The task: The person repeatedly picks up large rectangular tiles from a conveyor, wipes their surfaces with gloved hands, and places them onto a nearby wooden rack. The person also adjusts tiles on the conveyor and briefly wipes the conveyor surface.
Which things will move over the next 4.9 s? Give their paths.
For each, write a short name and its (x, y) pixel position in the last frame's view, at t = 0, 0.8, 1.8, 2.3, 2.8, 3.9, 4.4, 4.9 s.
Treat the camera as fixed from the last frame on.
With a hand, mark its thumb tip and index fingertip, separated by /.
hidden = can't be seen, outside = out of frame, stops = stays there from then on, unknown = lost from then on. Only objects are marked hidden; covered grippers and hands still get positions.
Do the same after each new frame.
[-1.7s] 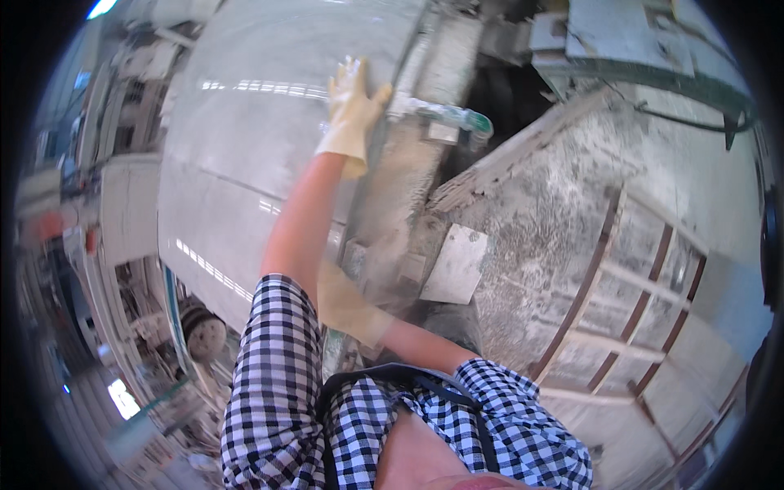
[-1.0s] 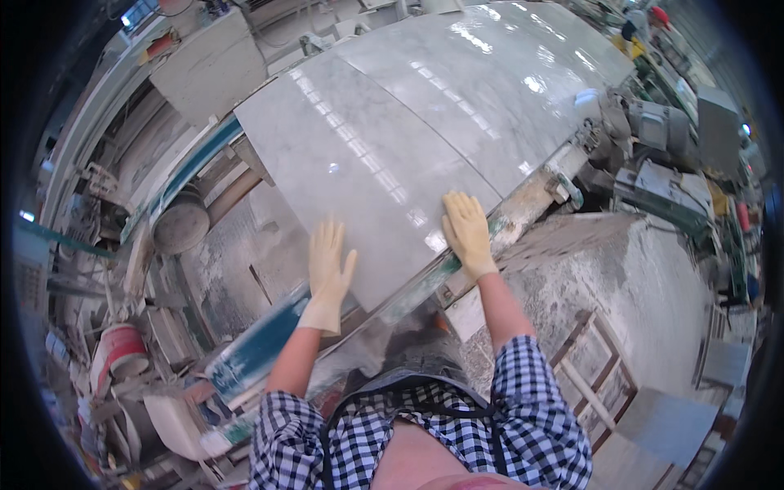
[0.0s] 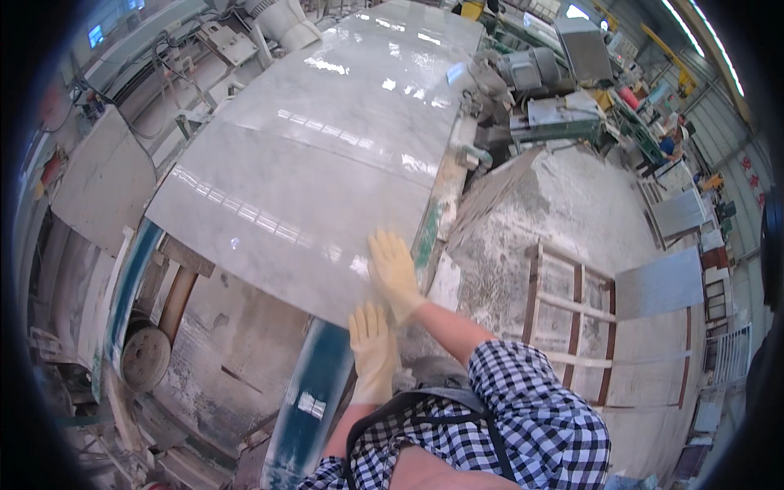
right hand: (372, 259)/(373, 238) (373, 272)/(367, 252) (367, 265)/(363, 246) stops

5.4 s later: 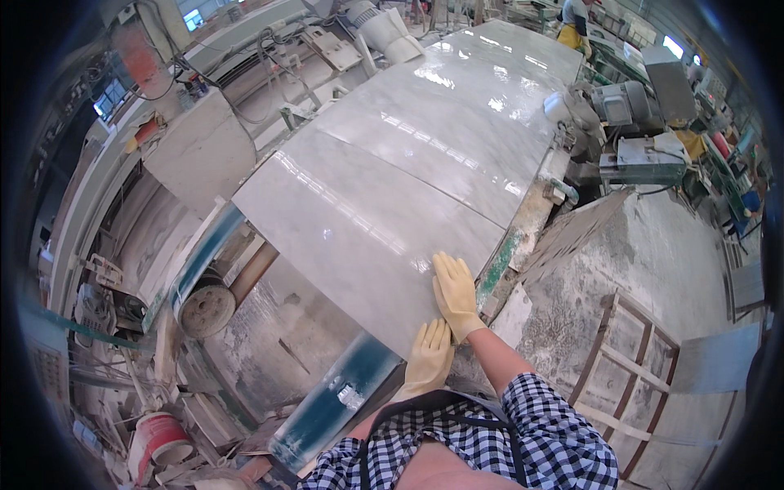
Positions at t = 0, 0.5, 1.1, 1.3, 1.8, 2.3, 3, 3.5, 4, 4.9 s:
large glossy grey marble tile: (361, 233) (357, 233) (356, 237) (355, 231) (357, 234) (365, 234) (373, 244) stops

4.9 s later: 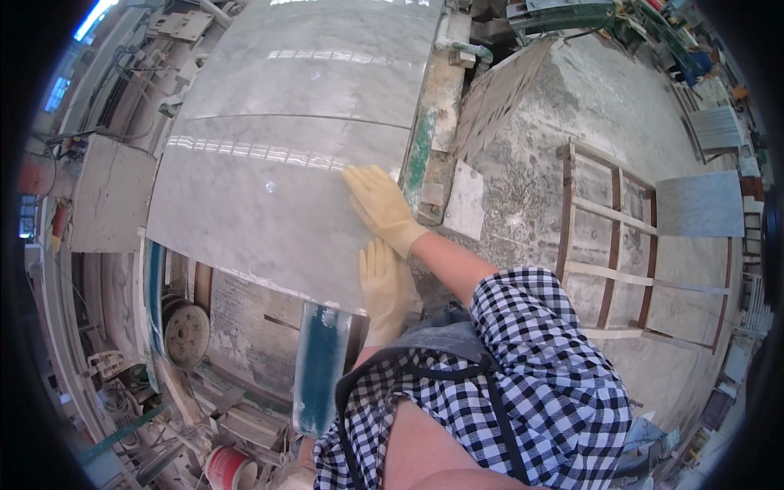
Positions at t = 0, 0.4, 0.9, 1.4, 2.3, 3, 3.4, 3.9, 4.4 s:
large glossy grey marble tile: (274, 198) (276, 197) (278, 198) (275, 200) (252, 206) (249, 211) (253, 211) (259, 215) (268, 214)

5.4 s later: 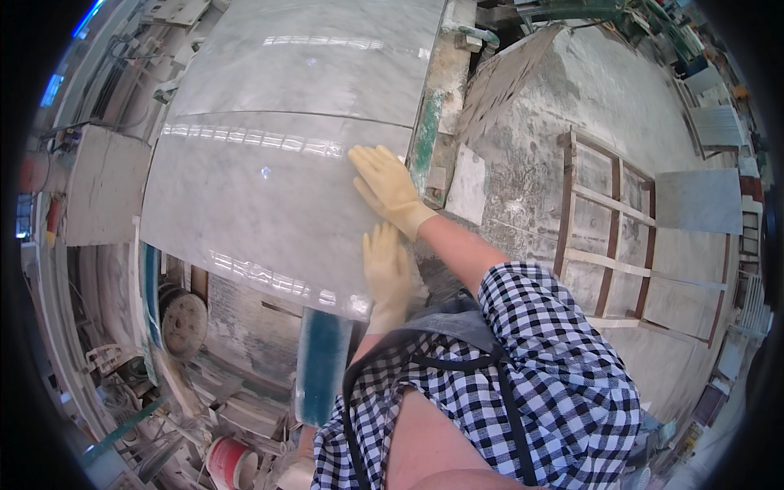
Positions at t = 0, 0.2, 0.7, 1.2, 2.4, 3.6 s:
large glossy grey marble tile: (272, 198) (276, 195) (275, 177) (276, 174) (267, 209) (260, 231)
left hand: (400, 245)/(391, 222) (378, 200)/(370, 175) (408, 118)/(400, 93) (408, 123)/(404, 98) (294, 258)/(276, 249) (226, 269)/(238, 261)
right hand: (358, 180)/(353, 153) (357, 182)/(351, 159) (344, 207)/(339, 191) (418, 164)/(410, 170) (387, 84)/(396, 63) (341, 305)/(322, 281)

